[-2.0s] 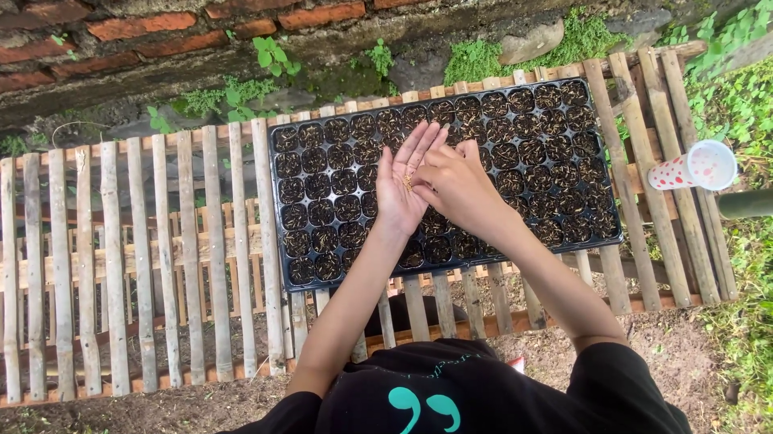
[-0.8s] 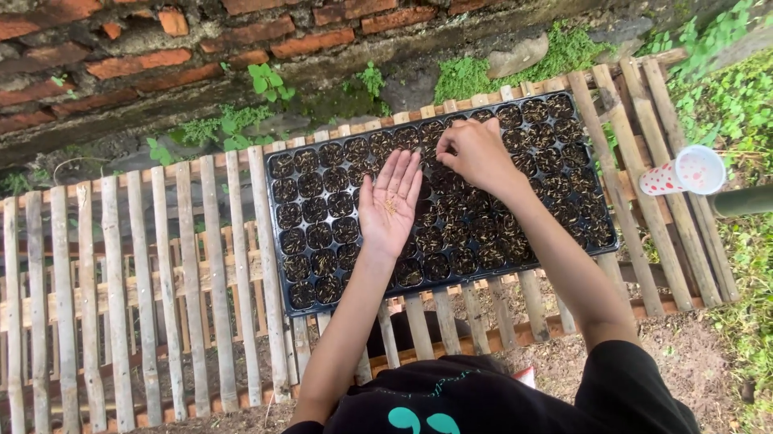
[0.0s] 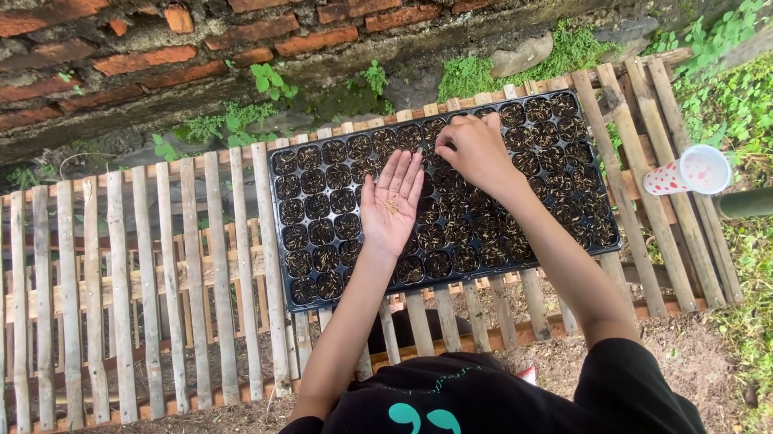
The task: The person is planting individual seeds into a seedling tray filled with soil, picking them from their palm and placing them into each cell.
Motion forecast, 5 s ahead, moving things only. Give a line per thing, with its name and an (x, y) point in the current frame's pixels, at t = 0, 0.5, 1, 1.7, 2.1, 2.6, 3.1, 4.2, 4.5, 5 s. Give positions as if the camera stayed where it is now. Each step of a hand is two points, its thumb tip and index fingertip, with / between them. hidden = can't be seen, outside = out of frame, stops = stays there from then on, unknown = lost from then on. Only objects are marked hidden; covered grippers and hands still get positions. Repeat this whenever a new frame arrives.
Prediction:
left hand: (368, 173)/(399, 151) (371, 165)/(404, 140) (374, 166)/(413, 140) (375, 167)/(412, 143) (368, 170)/(403, 144) (368, 171)/(401, 148) (368, 172)/(400, 150) (372, 172)/(405, 150) (373, 171)/(406, 147) (371, 171)/(413, 144)
right hand: (439, 153)/(442, 151) (428, 171)/(428, 170) (408, 215)/(408, 203) (413, 208)/(415, 203) (450, 164)/(454, 165) (451, 180)/(455, 178) (454, 188)/(457, 179) (443, 189)/(445, 183) (431, 180)/(431, 178) (406, 221)/(406, 211)

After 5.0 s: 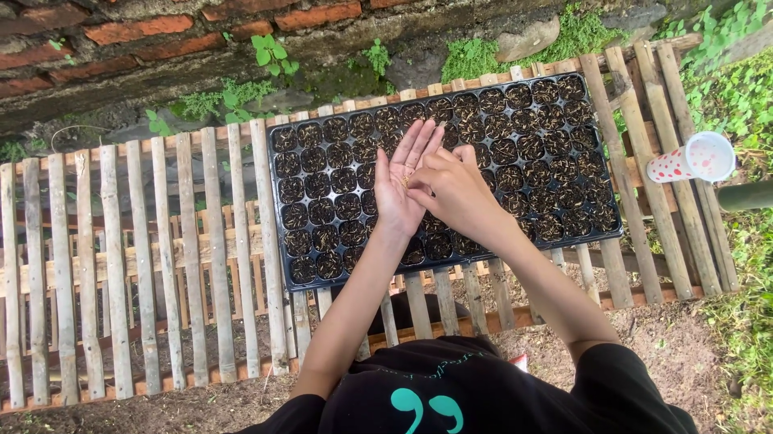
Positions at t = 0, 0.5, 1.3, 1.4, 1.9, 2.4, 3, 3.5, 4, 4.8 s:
left hand: (376, 147)/(420, 120) (376, 148)/(419, 123) (375, 151)/(411, 128) (374, 152)/(411, 128) (374, 153)/(409, 130) (372, 155)/(407, 132) (373, 156)/(406, 133) (372, 154)/(406, 132) (382, 154)/(429, 127) (380, 158)/(428, 131)
right hand: (410, 200)/(410, 189) (414, 190)/(416, 185) (463, 191)/(467, 189) (464, 191)/(465, 189) (461, 197)/(465, 190) (453, 198)/(457, 192) (458, 188)/(465, 186) (449, 191)/(451, 187) (420, 209)/(421, 194) (426, 200)/(433, 194)

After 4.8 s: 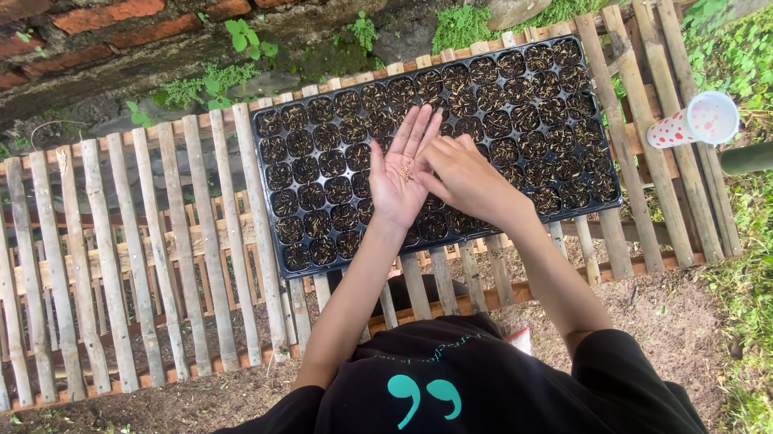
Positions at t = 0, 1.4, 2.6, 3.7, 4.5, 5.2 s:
left hand: (367, 139)/(416, 108) (364, 141)/(400, 110) (372, 141)/(420, 112) (377, 147)/(420, 122) (372, 149)/(409, 128) (369, 150)/(403, 128)
right hand: (417, 180)/(424, 174) (459, 194)/(464, 190) (416, 194)/(417, 184) (423, 190)/(427, 188) (466, 210)/(463, 207) (452, 224)/(451, 210)

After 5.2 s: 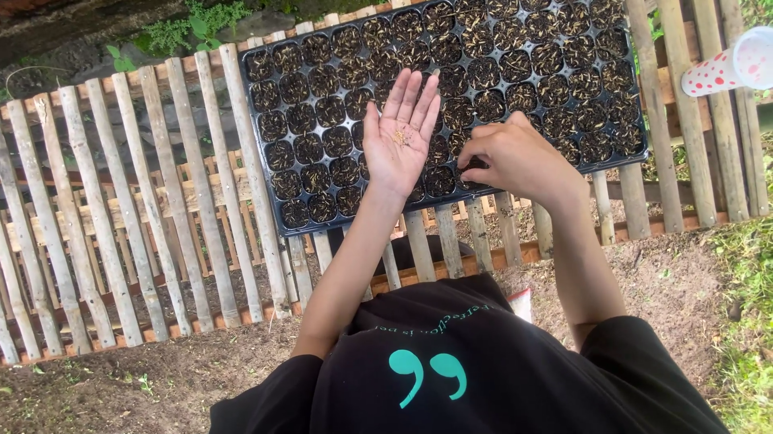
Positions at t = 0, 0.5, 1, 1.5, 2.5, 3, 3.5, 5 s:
small pile of pale seeds: (400, 137) (402, 137) (399, 91) (394, 90) (390, 97) stops
left hand: (369, 98)/(407, 72) (371, 98)/(410, 71) (366, 49)/(408, 18) (361, 49)/(398, 14) (357, 56)/(393, 24) (359, 59)/(394, 27) stops
right hand: (459, 182)/(457, 167) (467, 176)/(468, 176) (492, 41)/(486, 30) (472, 18)/(469, 17) (488, 50)/(477, 56) (488, 44)/(477, 47) (489, 69)/(476, 76) (500, 122)/(484, 123)

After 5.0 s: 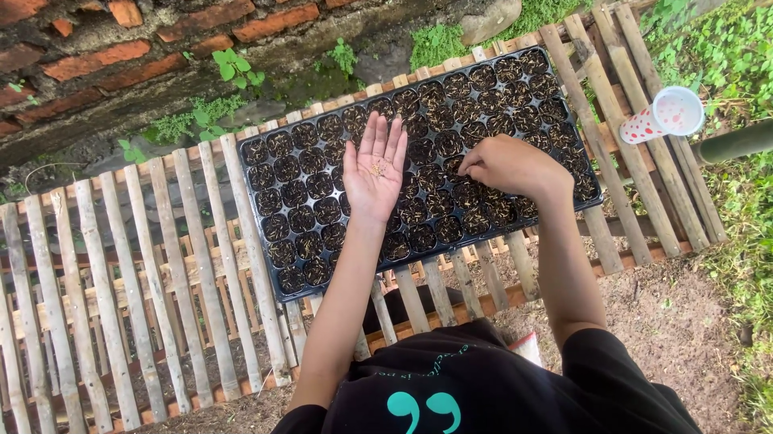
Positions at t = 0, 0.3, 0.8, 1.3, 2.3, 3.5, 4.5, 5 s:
left hand: (349, 139)/(375, 114) (350, 140)/(377, 115) (350, 139)/(376, 114) (352, 140)/(375, 115) (349, 135)/(390, 106) stops
right hand: (471, 180)/(457, 182) (476, 197)/(467, 201) (478, 203)/(480, 218) (471, 214)/(496, 234) (390, 180)/(385, 168) (385, 177)/(382, 172) (424, 115)/(422, 116) (432, 83)/(434, 90)

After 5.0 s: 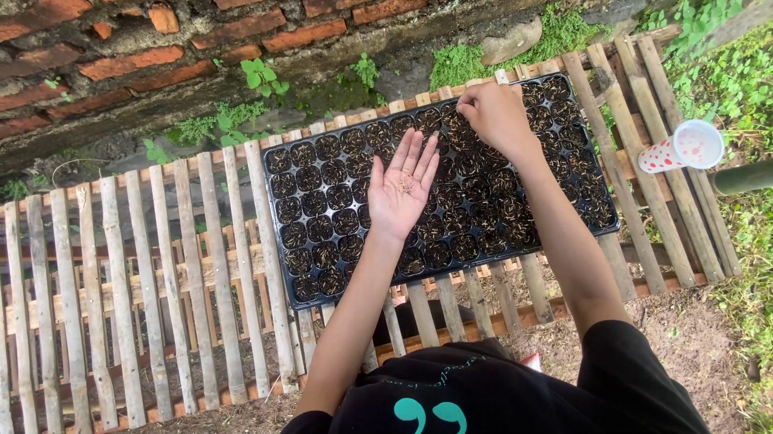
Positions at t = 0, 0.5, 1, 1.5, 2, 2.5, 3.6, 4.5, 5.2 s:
right hand: (455, 107)/(457, 113) (458, 110)/(460, 110) (449, 113)/(451, 112) (456, 113)/(458, 113) (456, 103)/(459, 98) (457, 122)/(458, 113) (446, 126)/(447, 126) (467, 137)/(468, 135) (468, 144)/(466, 145)

